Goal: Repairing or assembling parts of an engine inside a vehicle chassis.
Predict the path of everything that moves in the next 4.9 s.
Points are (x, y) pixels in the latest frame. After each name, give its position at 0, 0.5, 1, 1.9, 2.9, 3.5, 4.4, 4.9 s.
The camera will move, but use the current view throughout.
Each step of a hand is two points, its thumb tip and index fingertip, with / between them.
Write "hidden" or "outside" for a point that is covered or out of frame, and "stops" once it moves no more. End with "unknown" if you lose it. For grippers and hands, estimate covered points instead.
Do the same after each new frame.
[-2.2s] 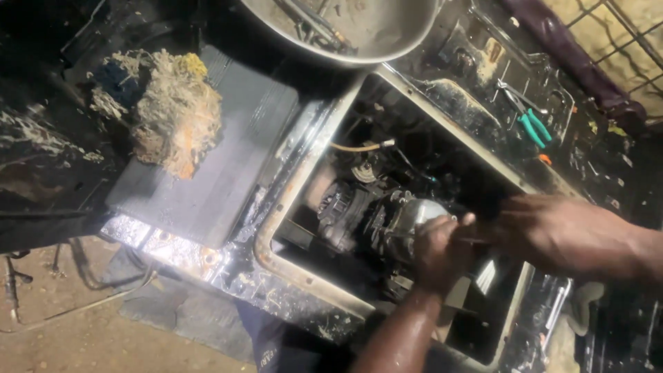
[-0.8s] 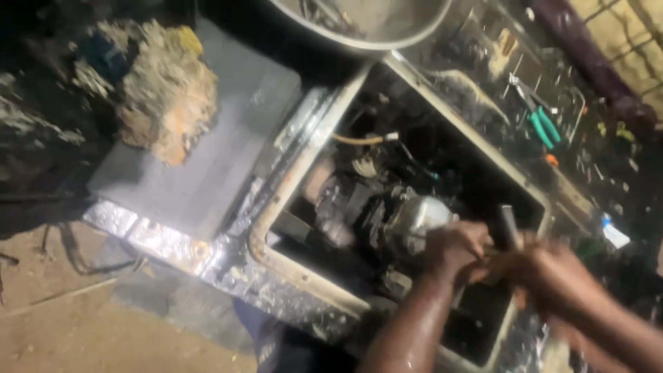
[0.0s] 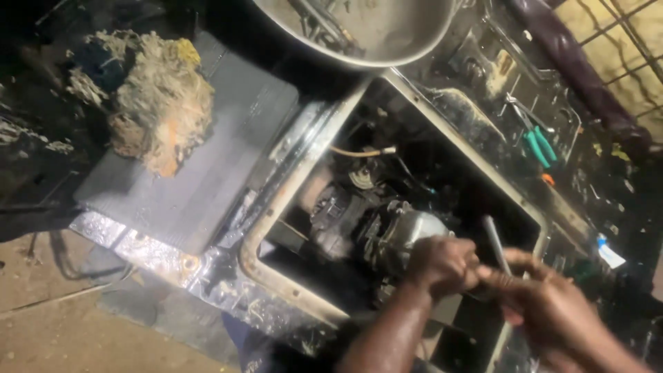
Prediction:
metal T-handle socket wrench: (497, 264) (496, 271) (484, 273) (493, 278) (493, 273) (488, 264) (495, 262) (489, 266)
left hand: (478, 263)/(469, 256) (479, 264)/(467, 257) (488, 255)/(462, 262) (488, 247)/(483, 253) (498, 252)/(468, 257) (469, 242)/(463, 251) (497, 252)/(465, 254) (483, 248)/(462, 254)
right hand: (502, 259)/(495, 217) (495, 278)/(478, 269) (502, 267)/(497, 265) (527, 311)/(489, 283) (490, 277)/(503, 278) (496, 259)/(508, 274) (488, 264)/(523, 287) (489, 262)/(516, 287)

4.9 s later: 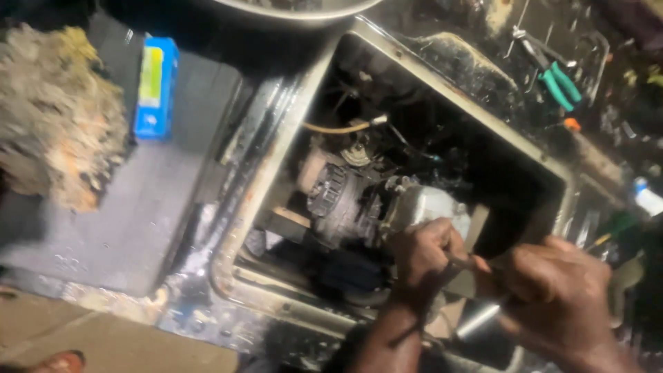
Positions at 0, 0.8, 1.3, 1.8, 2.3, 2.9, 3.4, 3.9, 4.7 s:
metal T-handle socket wrench: (481, 265) (529, 229) (518, 208) (535, 212) (544, 195) (535, 196) (548, 212) (545, 187) (499, 197)
left hand: (474, 240)/(450, 248) (511, 189)/(492, 221) (498, 172)/(478, 201) (556, 191)/(530, 214) (544, 199)/(536, 202) (533, 201)/(522, 207) (539, 202)/(514, 212) (540, 208)/(532, 209) (530, 216)/(515, 221)
right hand: (480, 264)/(515, 296) (593, 261)/(574, 232) (601, 244)/(571, 215) (585, 240)/(566, 210) outside/(629, 163) (589, 233)/(558, 185) (578, 227)/(563, 204) (559, 179)/(546, 135) (548, 173)/(532, 137)

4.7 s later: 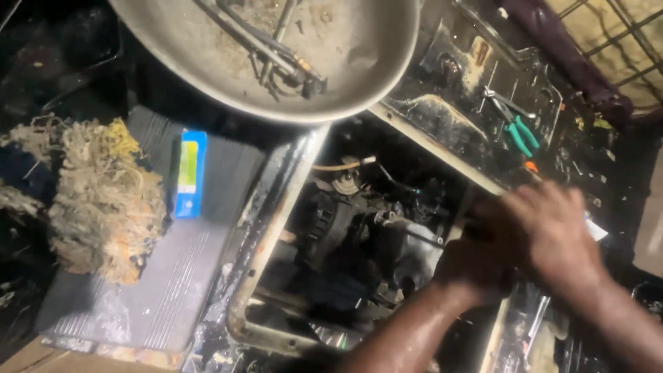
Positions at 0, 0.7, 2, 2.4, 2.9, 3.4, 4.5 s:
metal T-handle socket wrench: (487, 243) (494, 242) (487, 258) (502, 242) (488, 245) (513, 280) (580, 337)
left hand: (511, 260)/(500, 263) (501, 260)/(486, 255) (517, 261)/(498, 257) (501, 261)/(495, 264) (474, 250)/(463, 248) (485, 240)/(472, 246) (527, 334)/(533, 323)
right hand: (526, 229)/(513, 199) (502, 240)/(506, 192) (509, 267)/(510, 249) (532, 263)/(527, 242) (513, 256)/(506, 258) (497, 260)/(503, 258) outside/(654, 364)

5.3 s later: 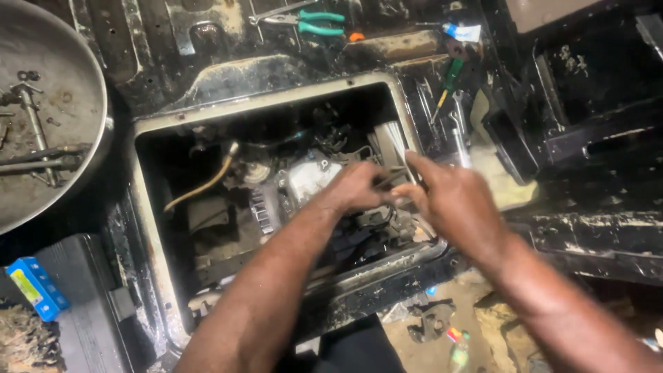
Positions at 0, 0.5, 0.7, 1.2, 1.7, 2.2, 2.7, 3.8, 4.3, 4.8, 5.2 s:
metal T-handle socket wrench: (404, 171) (393, 173) (398, 184) (404, 190) (408, 191) (402, 197) (403, 195) hidden (389, 211) (372, 195) (386, 182)
left hand: (394, 199)/(392, 184) (413, 188)/(410, 176) (414, 198)/(407, 197) (408, 181)/(411, 181) (414, 196)/(404, 200) (410, 195)/(411, 198) (406, 207)/(407, 196) (396, 221)/(405, 197) (397, 195)/(390, 192) (379, 175)/(366, 162) (365, 160)/(373, 135)
right hand: (403, 200)/(400, 171) (417, 190)/(397, 177) (423, 200)/(407, 182) (422, 171)/(405, 154) (418, 199)/(401, 173) (405, 223)/(388, 242) (461, 197)/(405, 159) (419, 202)/(365, 194) (377, 181)/(381, 184) (369, 177)/(375, 167) (373, 167)/(386, 167)

